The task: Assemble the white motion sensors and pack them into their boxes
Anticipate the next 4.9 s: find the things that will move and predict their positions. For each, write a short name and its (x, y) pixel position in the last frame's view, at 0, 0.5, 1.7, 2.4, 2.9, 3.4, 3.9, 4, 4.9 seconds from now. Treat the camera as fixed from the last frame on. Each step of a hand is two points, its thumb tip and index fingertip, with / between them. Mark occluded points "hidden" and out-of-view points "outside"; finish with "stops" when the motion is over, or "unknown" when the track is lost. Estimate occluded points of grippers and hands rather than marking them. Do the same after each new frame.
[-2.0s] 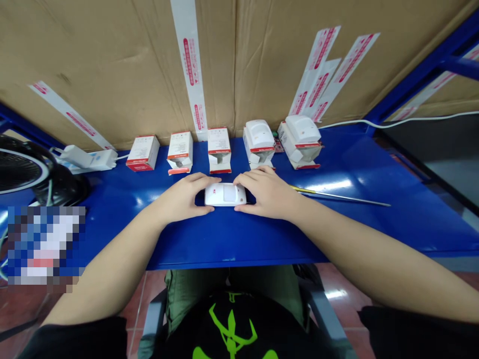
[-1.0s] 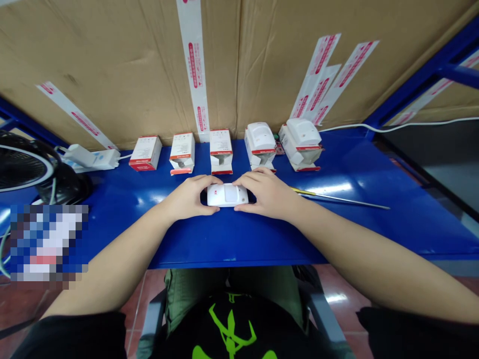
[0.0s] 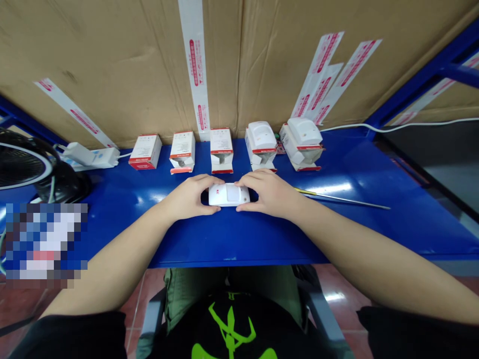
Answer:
white motion sensor: (229, 194) (229, 194) (227, 198) (217, 198) (151, 165) (154, 160) (188, 179) (194, 183) (209, 197)
tiny screw: hidden hidden hidden hidden (189, 191) (191, 190) (199, 192) (200, 192) (229, 199)
left hand: (218, 208)/(225, 187) (218, 207)/(225, 187) (223, 200)/(223, 186) (224, 218)/(231, 175) (181, 181)/(169, 151) (164, 157)/(163, 146) (202, 194)/(200, 167) (208, 200)/(209, 173) (217, 207)/(218, 191)
right hand: (234, 208)/(234, 192) (234, 207)/(234, 192) (232, 211)/(231, 194) (237, 189)/(214, 198) (224, 203)/(215, 196) (200, 187)/(199, 192) (220, 192)/(222, 194) (225, 192)/(228, 190) (228, 197)/(232, 194)

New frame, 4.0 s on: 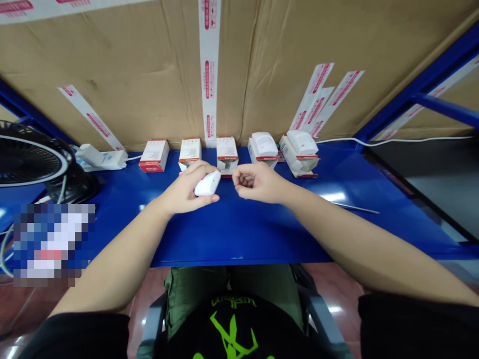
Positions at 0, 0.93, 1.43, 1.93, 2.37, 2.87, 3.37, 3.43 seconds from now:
white motion sensor: (207, 183) (221, 197) (222, 197) (223, 197) (225, 196) (228, 202) (229, 196) (228, 195)
tiny screw: (215, 191) (250, 194) (248, 193) (244, 192) (245, 189) hidden hidden hidden
left hand: (220, 199)/(220, 175) (228, 206)/(229, 192) (232, 212)/(230, 194) (236, 212)/(232, 194) (239, 210)/(231, 192) (240, 217)/(235, 198) (238, 206)/(241, 192) (237, 205)/(240, 191)
right hand: (235, 193)/(238, 191) (239, 197)/(242, 195) (238, 201)/(240, 196) (237, 194)/(235, 197) (237, 192)/(237, 193) (241, 202)/(243, 196) (248, 192)/(250, 179) (255, 190)/(259, 179)

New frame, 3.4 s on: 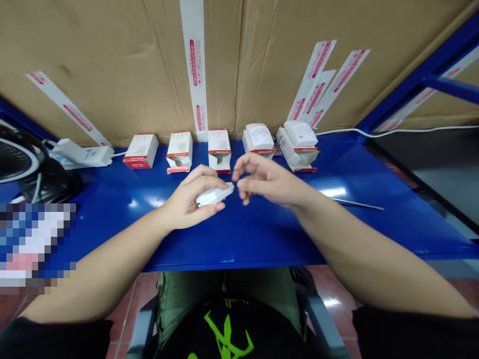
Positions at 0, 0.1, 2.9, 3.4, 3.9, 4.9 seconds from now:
white motion sensor: (215, 193) (214, 192) (203, 184) (202, 184) (201, 182) (195, 177)
long yellow and black screwdriver: (341, 201) (341, 201) hidden hidden (303, 70) (298, 74)
left hand: (225, 205)/(228, 189) (224, 203)/(227, 187) (212, 192)/(218, 171) (212, 192)/(218, 171) (210, 188)/(215, 169) (206, 185)/(210, 169)
right hand: (235, 189)/(239, 175) (245, 187)/(250, 174) unknown

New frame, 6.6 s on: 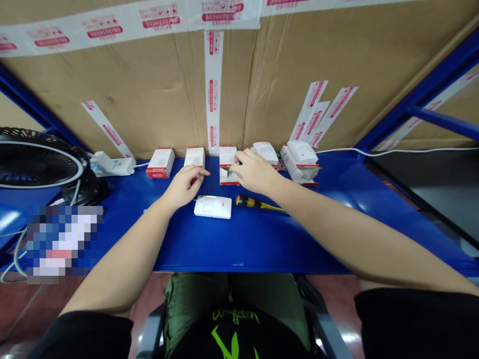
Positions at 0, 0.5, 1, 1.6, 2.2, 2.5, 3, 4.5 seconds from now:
clear plastic bag: hidden hidden hidden hidden hidden hidden (272, 151) (236, 185)
left hand: (201, 177)/(209, 177) (202, 179)/(212, 178) (225, 170)/(226, 166) (216, 173)/(227, 168) (214, 173)/(228, 169) (213, 172)/(228, 168) (216, 175)/(226, 169) (217, 189)/(227, 167)
right hand: (237, 171)/(230, 175) (237, 173)/(232, 177) (239, 176)/(235, 179) (237, 184)/(223, 174) (234, 190)/(226, 192) (234, 191)/(227, 190) (294, 147)/(301, 151) (248, 174)/(249, 181)

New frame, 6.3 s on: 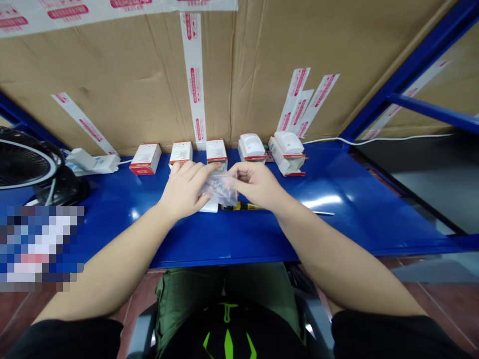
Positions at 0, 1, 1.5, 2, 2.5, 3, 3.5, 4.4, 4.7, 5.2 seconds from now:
white motion sensor: (210, 206) (210, 206) (210, 206) (210, 206) (210, 206) (210, 206) (210, 206) (208, 200) (253, 152) (219, 171)
clear plastic bag: (221, 186) (221, 180) (219, 182) (219, 183) (218, 187) (219, 187) (213, 182) (193, 157) (202, 166) (205, 181)
left hand: (206, 189)/(217, 165) (212, 186)/(218, 162) (216, 188)/(220, 164) (217, 188)/(220, 161) (220, 193)/(229, 172) (211, 187)/(228, 171) (210, 184)/(217, 162) (197, 174)/(183, 139) (201, 183)/(196, 149) (218, 195)/(218, 162)
right hand: (218, 182)/(224, 182) (226, 172)/(233, 175) (219, 204)/(211, 188) (216, 202)/(214, 195) (210, 222)/(191, 194) (208, 216)/(191, 183) (210, 217)/(195, 168) (218, 212)/(199, 190) (231, 175)/(254, 121) (213, 192)/(225, 155)

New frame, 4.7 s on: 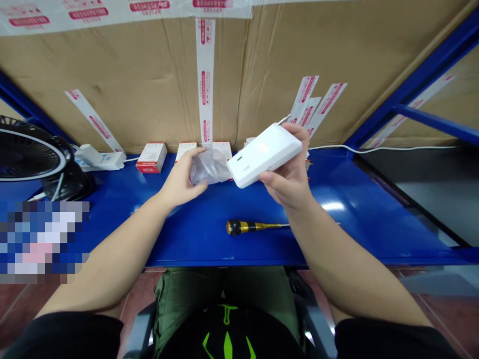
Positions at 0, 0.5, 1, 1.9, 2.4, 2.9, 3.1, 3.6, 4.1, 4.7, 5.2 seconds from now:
white motion sensor: (264, 155) (229, 172) (218, 194) (218, 192) (229, 181) (225, 173) (224, 168) (223, 173) stops
clear plastic bag: (210, 167) (212, 181) (204, 209) (221, 186) (229, 178) (226, 171) (226, 168) (225, 172) (226, 175) (226, 176) (224, 171)
left hand: (207, 183)/(204, 150) (225, 195)/(227, 163) (222, 169)/(227, 174) (226, 197)/(227, 179) (223, 179)/(217, 170) (224, 184)/(219, 170) (223, 184)/(217, 169) (210, 157)/(215, 164) (210, 159)/(216, 164) (223, 177)/(223, 172) (223, 183)/(213, 167)
right hand: (239, 176)/(265, 125) (220, 192)/(234, 156) (221, 183)/(221, 178) (234, 165)/(241, 169) (230, 178)/(231, 168) (236, 158)/(237, 161) (230, 169)/(232, 162) (230, 166)/(235, 165) (225, 177)/(228, 171) (229, 183)/(232, 180) (235, 168)/(238, 170)

